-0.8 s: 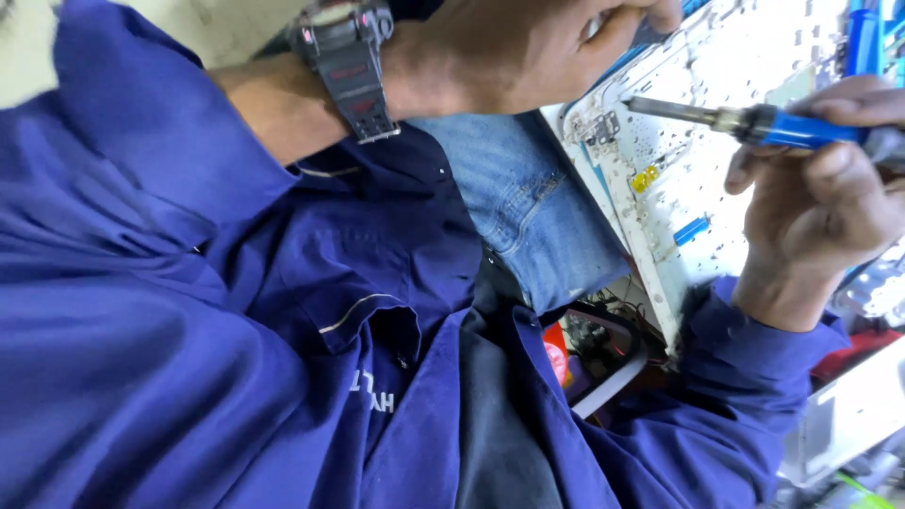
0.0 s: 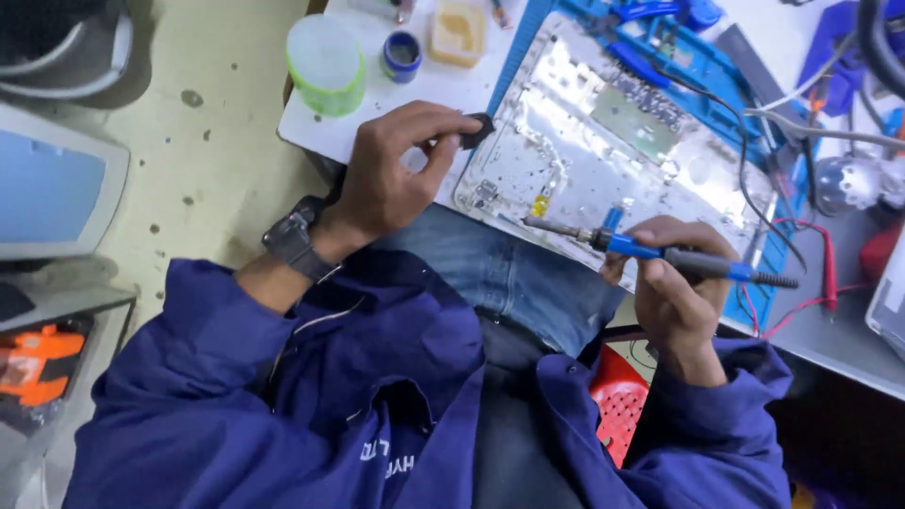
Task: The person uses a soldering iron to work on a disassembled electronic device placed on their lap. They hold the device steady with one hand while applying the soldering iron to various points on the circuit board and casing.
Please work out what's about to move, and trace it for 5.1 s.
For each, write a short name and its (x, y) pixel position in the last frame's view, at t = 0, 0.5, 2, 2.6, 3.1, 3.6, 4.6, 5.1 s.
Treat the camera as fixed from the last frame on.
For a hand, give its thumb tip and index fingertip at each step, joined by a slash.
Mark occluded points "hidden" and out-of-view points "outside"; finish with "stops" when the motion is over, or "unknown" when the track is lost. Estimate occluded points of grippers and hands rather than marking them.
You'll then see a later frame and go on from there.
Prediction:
blue and black soldering iron: (643, 252) (568, 269) (552, 257) (540, 265) stops
right hand: (635, 266)/(634, 239) (558, 280)/(567, 264) (546, 275)/(552, 261) (532, 283)/(537, 267) stops

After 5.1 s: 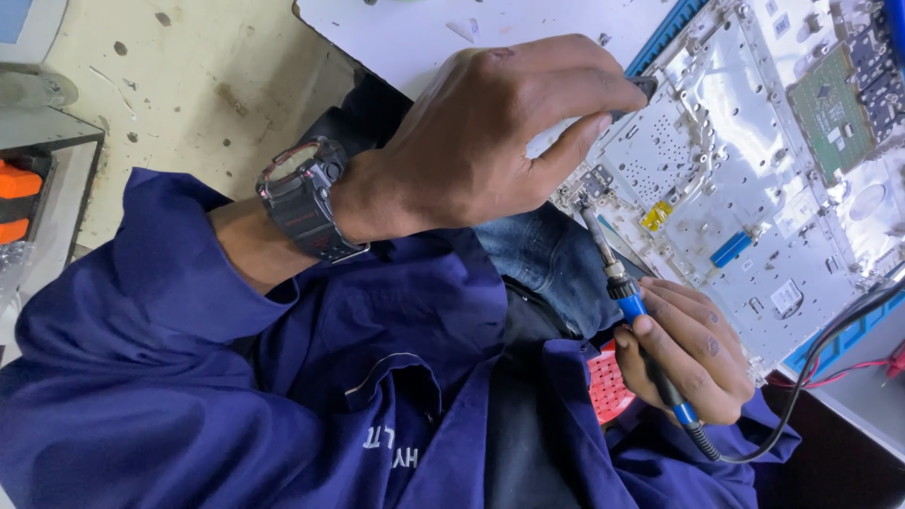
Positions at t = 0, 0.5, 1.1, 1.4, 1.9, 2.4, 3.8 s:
blue and black soldering iron: (639, 317) (638, 318) (636, 317) (636, 318) (640, 320) (646, 335) (629, 331)
right hand: (618, 332)/(636, 321) (615, 334)/(635, 321) (615, 333)/(635, 321) (617, 332)/(637, 323) (617, 334)/(637, 323) (631, 350)/(654, 339) (608, 338)/(632, 333)

